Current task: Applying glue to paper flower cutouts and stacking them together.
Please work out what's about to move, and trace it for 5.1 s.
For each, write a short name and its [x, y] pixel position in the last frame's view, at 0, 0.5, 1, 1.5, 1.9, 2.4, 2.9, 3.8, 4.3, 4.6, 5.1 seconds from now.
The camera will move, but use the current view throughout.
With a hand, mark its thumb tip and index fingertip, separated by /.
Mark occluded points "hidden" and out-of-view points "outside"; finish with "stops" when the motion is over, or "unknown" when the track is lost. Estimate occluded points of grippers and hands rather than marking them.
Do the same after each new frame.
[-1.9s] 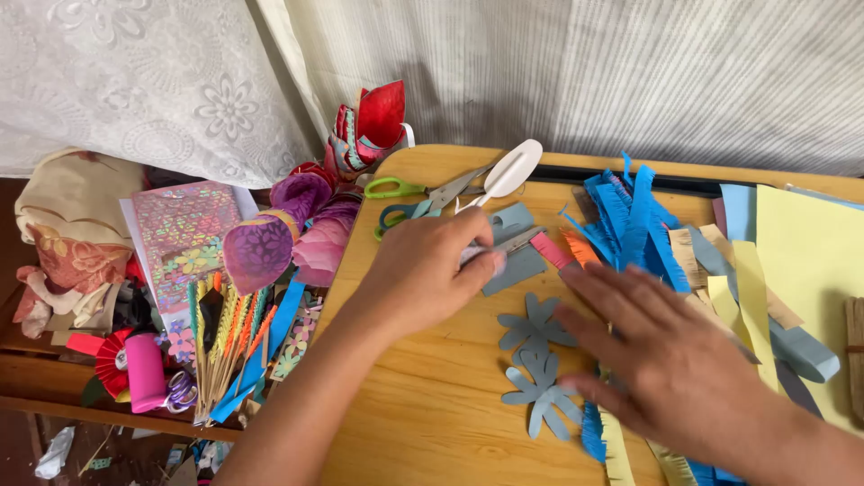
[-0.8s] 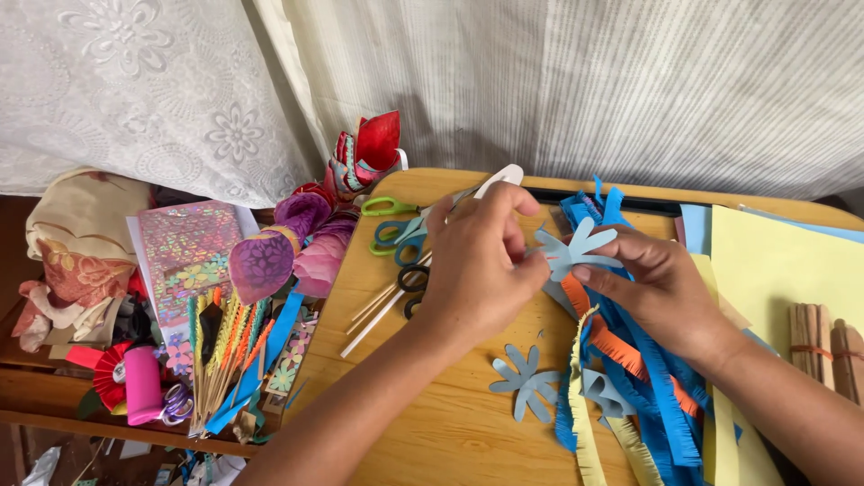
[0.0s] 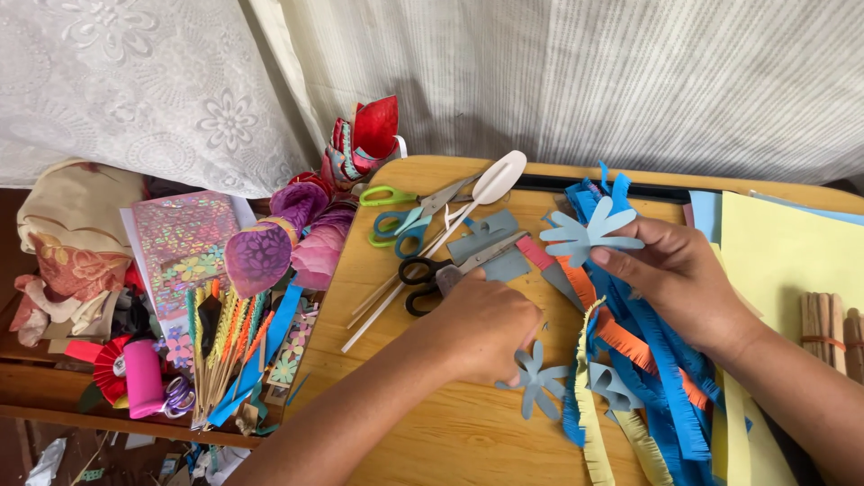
light blue paper flower cutout: [590, 236] [619, 227] [585, 252] [603, 240] [597, 243] [602, 250] [590, 253] [569, 275] [570, 272] [571, 273] [574, 267]
light blue paper flower cutout: [536, 379] [543, 243] [560, 255] [589, 257] [562, 268] [595, 261] [584, 248] [570, 273] [571, 271] [572, 272] [568, 265]
left hand: [512, 387]/[516, 355] [522, 248]/[521, 243] [532, 266]/[516, 263] [544, 299]/[535, 180] [548, 270]/[553, 245] [589, 272]/[574, 272] [587, 274]/[558, 225] [558, 265]/[560, 256] [554, 265]/[559, 235] [551, 264]/[559, 231] [573, 291]/[561, 211]
right hand: [594, 256]/[578, 240] [627, 249]/[616, 259] [589, 276]/[579, 263] [614, 263]/[601, 248] [608, 265]/[593, 255] [623, 269]/[592, 267] [596, 271]/[580, 275] [592, 276]/[583, 252] [583, 289]/[585, 245] [587, 286]/[588, 246] [589, 282]/[594, 241]

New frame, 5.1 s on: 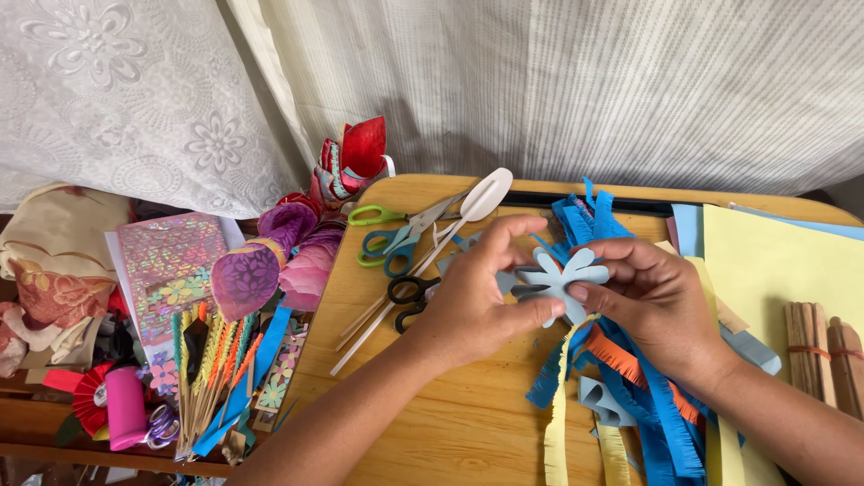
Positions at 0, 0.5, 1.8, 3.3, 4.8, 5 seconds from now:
left hand: [561, 307]/[547, 228] [547, 288]/[542, 224] [550, 283]/[552, 232] [514, 253]/[524, 251] [540, 268]/[543, 245] [541, 267]/[543, 246]
right hand: [577, 296]/[581, 256] [575, 297]/[580, 248] [579, 290]/[582, 275] [587, 295]/[569, 266] [575, 300]/[557, 266] [575, 301]/[558, 264]

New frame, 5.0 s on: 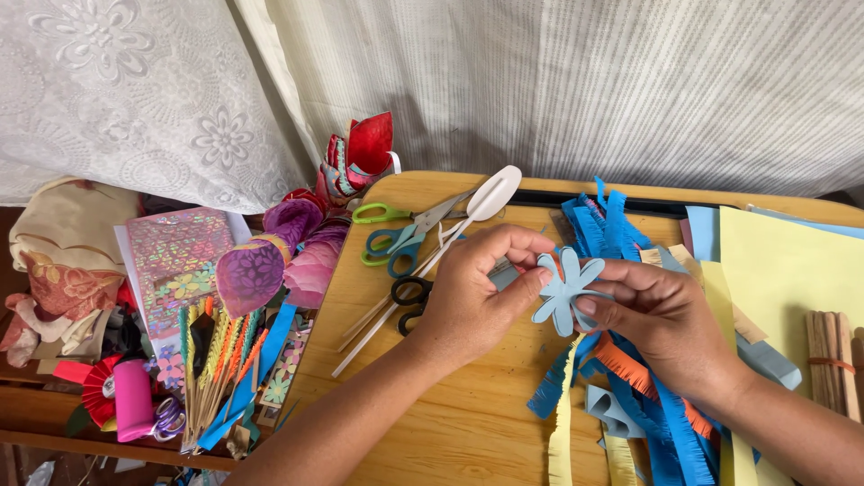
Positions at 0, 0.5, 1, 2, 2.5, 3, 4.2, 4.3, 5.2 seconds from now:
light blue paper flower cutout: [567, 290] [568, 290] [570, 294] [562, 276] [588, 270] [599, 274] [581, 281] [581, 280] [585, 273]
light blue paper flower cutout: [566, 290] [565, 290] [568, 293] [558, 277] [588, 270] [603, 272] [577, 279] [578, 277] [581, 269]
left hand: [547, 271]/[550, 249] [546, 273]/[552, 251] [554, 278]/[557, 258] [536, 256]/[536, 233] [536, 270]/[554, 280] [560, 277]/[551, 294] [539, 277]/[542, 251] [541, 277]/[544, 250] [551, 275]/[547, 253]
right hand: [583, 306]/[566, 268] [583, 308]/[566, 270] [586, 306]/[574, 283] [585, 313]/[578, 254] [626, 277]/[622, 270] [606, 295]/[615, 211] [603, 291]/[612, 207] [603, 289]/[612, 207] [605, 292]/[625, 202]

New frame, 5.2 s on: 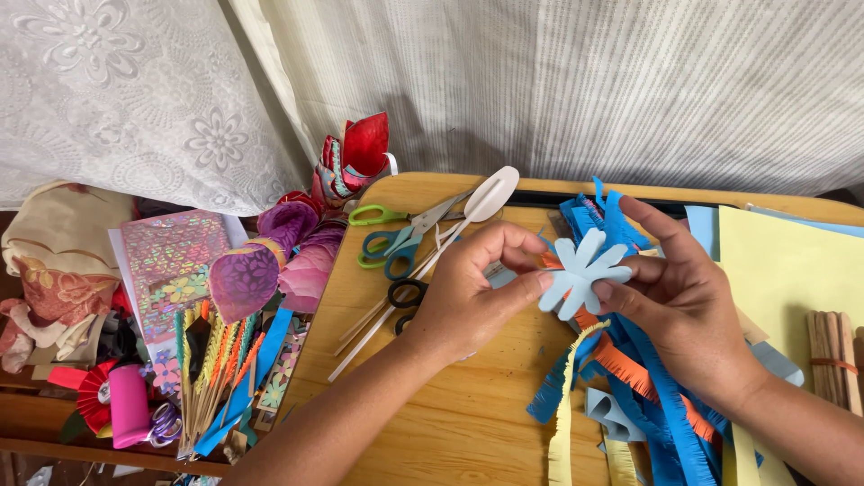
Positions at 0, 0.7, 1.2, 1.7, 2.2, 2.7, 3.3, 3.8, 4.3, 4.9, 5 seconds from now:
light blue paper flower cutout: [583, 274] [575, 287] [578, 283] [586, 312] [554, 353] [539, 368] hidden hidden hidden hidden hidden
light blue paper flower cutout: [579, 274] [566, 286] [521, 226] [511, 225] [497, 316] [499, 324] stops
lilac glue tape dispenser: [464, 350] [464, 350] [464, 350] [464, 350] [464, 350] [449, 335] [474, 281] [488, 285] [493, 284] [498, 293] [495, 286]
left hand: [549, 278]/[545, 255] [544, 266]/[538, 280] [492, 215]/[482, 239] [486, 212]/[476, 233] [497, 289]/[488, 287] [433, 321]/[458, 319] [486, 298]/[486, 269] [515, 297]/[502, 287] [510, 295]/[500, 286] [512, 304]/[496, 296] [507, 294]/[495, 284]
right hand: [604, 294]/[623, 202] [597, 305]/[612, 203] [599, 298]/[614, 203] [624, 311]/[605, 304] [585, 347]/[559, 357] [531, 435]/[497, 329] [532, 474]/[507, 356] [529, 469]/[505, 352] outside/[499, 347] outside/[499, 349] outside/[500, 348]

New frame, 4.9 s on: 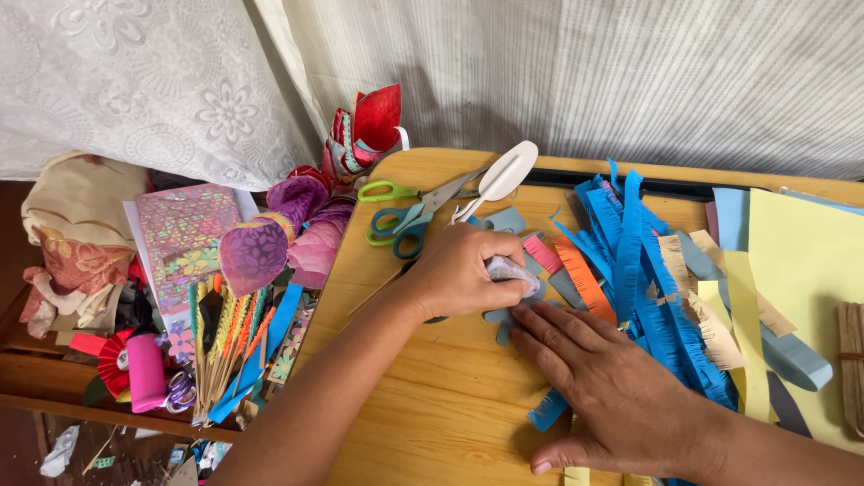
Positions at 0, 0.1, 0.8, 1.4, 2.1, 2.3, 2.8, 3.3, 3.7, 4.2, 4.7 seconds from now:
left hand: [525, 286]/[508, 277] [519, 276]/[508, 266] [528, 281]/[528, 268] [525, 272]/[524, 264] [524, 274]/[521, 269] [526, 286]/[525, 276] [532, 279]/[536, 265] [532, 282]/[534, 278] [531, 281]/[532, 268] [532, 286]/[539, 277] [526, 284]/[526, 281]

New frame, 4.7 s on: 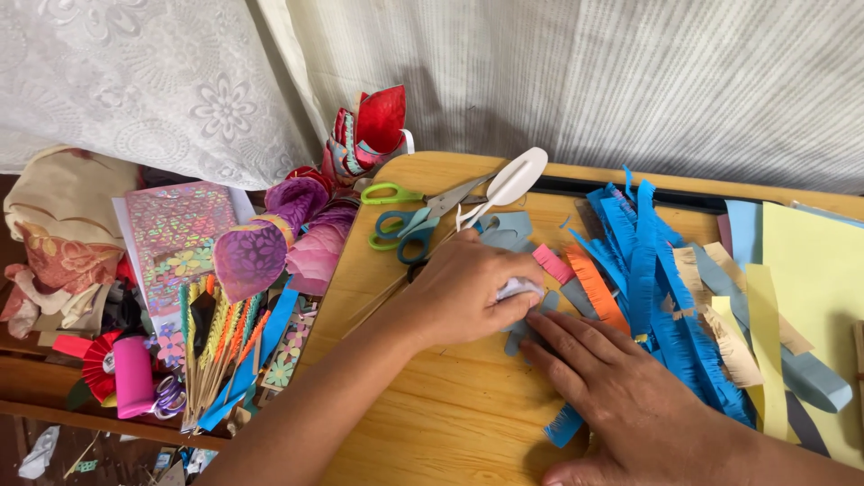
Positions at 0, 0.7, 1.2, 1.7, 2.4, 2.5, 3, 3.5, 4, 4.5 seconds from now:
lilac glue tape dispenser: [520, 288] [511, 288] [508, 283] [501, 283] [506, 284] [519, 290] [526, 296] [520, 281] [531, 295] [532, 307]
left hand: [537, 295]/[536, 292] [528, 292]/[527, 281] [523, 279]/[514, 270] [508, 276]/[496, 274] [520, 279]/[512, 274] [538, 294]/[541, 284] [543, 301]/[545, 293] [539, 286]/[540, 275] [544, 295]/[546, 289] [550, 311]/[554, 301]

